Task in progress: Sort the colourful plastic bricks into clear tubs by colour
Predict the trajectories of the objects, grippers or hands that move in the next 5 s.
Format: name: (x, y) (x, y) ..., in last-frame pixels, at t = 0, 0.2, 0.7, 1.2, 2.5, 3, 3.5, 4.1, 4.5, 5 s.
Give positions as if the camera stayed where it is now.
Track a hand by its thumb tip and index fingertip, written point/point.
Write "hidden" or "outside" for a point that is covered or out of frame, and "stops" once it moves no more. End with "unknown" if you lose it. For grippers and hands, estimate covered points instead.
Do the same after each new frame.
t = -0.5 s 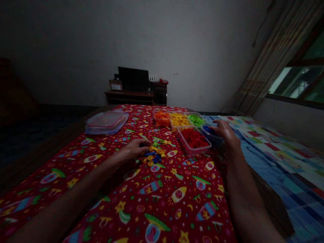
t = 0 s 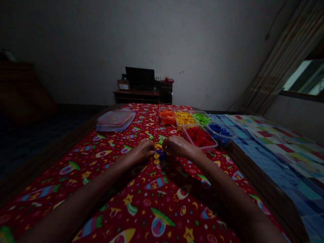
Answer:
handful of blue bricks: (160, 154) (156, 146) (155, 144) (156, 151) (149, 148) (153, 141) (150, 146) (149, 145) (150, 143) (158, 139)
left hand: (155, 153)/(154, 155) (154, 148)/(151, 150) (153, 148)/(155, 144) (154, 157)/(155, 155) (148, 138)/(151, 137) (153, 132)/(156, 134) (151, 138)/(152, 137) (144, 147)/(142, 150) (144, 145)/(144, 146) (156, 144)/(154, 144)
right hand: (168, 148)/(166, 150) (167, 152)/(164, 152) (165, 158)/(162, 157) (165, 157)/(163, 155) (156, 161)/(149, 153) (154, 142)/(154, 140) (157, 140)/(158, 140) (153, 150)/(152, 149) (155, 153)/(153, 154) (153, 140)/(155, 143)

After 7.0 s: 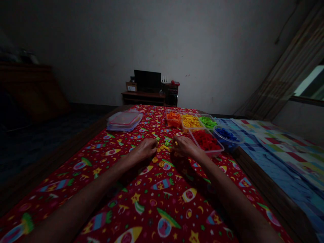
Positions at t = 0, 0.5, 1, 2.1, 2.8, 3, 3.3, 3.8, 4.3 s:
handful of yellow bricks: (162, 148) (163, 147) (163, 146) (168, 141) hidden hidden hidden hidden hidden
handful of yellow bricks: (161, 164) (161, 164) (161, 164) (161, 164) (161, 164) (161, 164) (161, 164) (161, 164) (163, 149)
left hand: (156, 148)/(156, 150) (159, 149)/(159, 151) (163, 144)/(162, 141) (165, 138)/(163, 132) (148, 135)/(152, 134) (148, 138)/(153, 137) (151, 141)/(156, 140) (154, 144)/(157, 142) (163, 150)/(166, 146)
right hand: (173, 148)/(173, 144) (172, 148)/(172, 148) (169, 142)/(168, 146) (165, 144)/(163, 141) (192, 114)/(193, 113) (187, 112)/(184, 115) (177, 135)/(176, 139) (175, 143)/(172, 141) (166, 151)/(165, 148)

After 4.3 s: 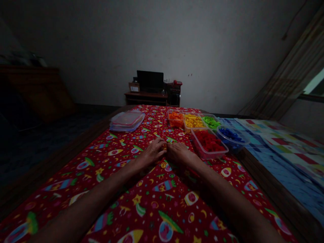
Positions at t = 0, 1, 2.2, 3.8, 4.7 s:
handful of yellow bricks: (165, 150) (162, 158) (163, 156) (171, 141) hidden
left hand: (165, 151)/(168, 146) (157, 161)/(158, 161) unknown
right hand: (168, 152)/(167, 149) (171, 158)/(173, 160) (164, 155)/(168, 157) (165, 144)/(168, 143) (187, 112)/(186, 114)

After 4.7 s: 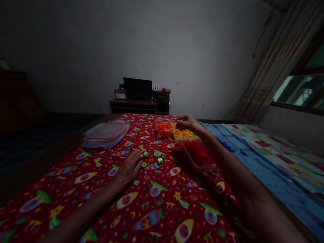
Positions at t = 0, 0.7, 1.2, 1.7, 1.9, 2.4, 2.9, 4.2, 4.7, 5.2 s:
handful of green bricks: (152, 158) (152, 158) (149, 162) (150, 156) (151, 156) (152, 155) (156, 158) (202, 132) hidden hidden
left hand: (141, 161)/(143, 152) (147, 158)/(149, 155) (149, 165)/(149, 165) (149, 160)/(150, 158) (150, 161)/(152, 158) (150, 157)/(153, 154) (152, 160)/(156, 150) (148, 161)/(153, 161) (147, 162)/(153, 160) (181, 168)/(187, 160)
right hand: (176, 122)/(174, 125) (167, 157)/(161, 154) (162, 164)/(159, 163) (158, 161)/(153, 158) (158, 159)/(154, 159) (152, 146)/(153, 154) (150, 153)/(154, 156) (204, 135)/(198, 133) (206, 131)/(201, 131) (201, 133)/(199, 136)

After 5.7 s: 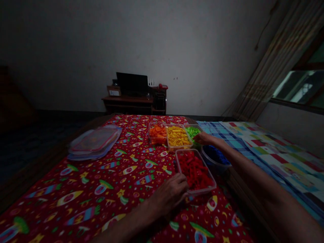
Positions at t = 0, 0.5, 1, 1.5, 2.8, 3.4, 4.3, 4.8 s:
clear tub of orange bricks: (158, 134) (159, 133) (151, 138) stops
clear tub of red bricks: (195, 171) (195, 175) (195, 175) (195, 175) (195, 175) (195, 174) (193, 174) (193, 178)
clear tub of blue bricks: (216, 157) (216, 157) (216, 157) (216, 157) (216, 157) (215, 156) (218, 163) (219, 165)
left hand: (187, 193)/(187, 194) (158, 142)/(160, 139) (144, 146)/(146, 147) (146, 145)/(149, 141) (168, 148)/(169, 149) (188, 198)/(184, 192) (179, 196)/(184, 196) (109, 150)/(110, 142)

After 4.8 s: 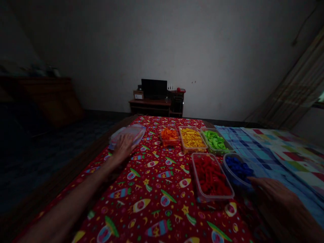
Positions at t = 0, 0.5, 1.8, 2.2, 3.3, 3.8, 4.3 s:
small clear plastic lid: (128, 134) (127, 136) (169, 132) (169, 134) stops
left hand: (137, 145)/(138, 138) (126, 142)/(128, 143) (165, 139)/(161, 142) (163, 134)/(158, 141) (164, 135)/(165, 133) (164, 135)/(166, 133) (165, 136)/(168, 131)
right hand: (259, 191)/(246, 181) (243, 185)/(231, 180) (178, 138)/(177, 137) (177, 139)/(174, 140) (173, 139)/(174, 140) stops

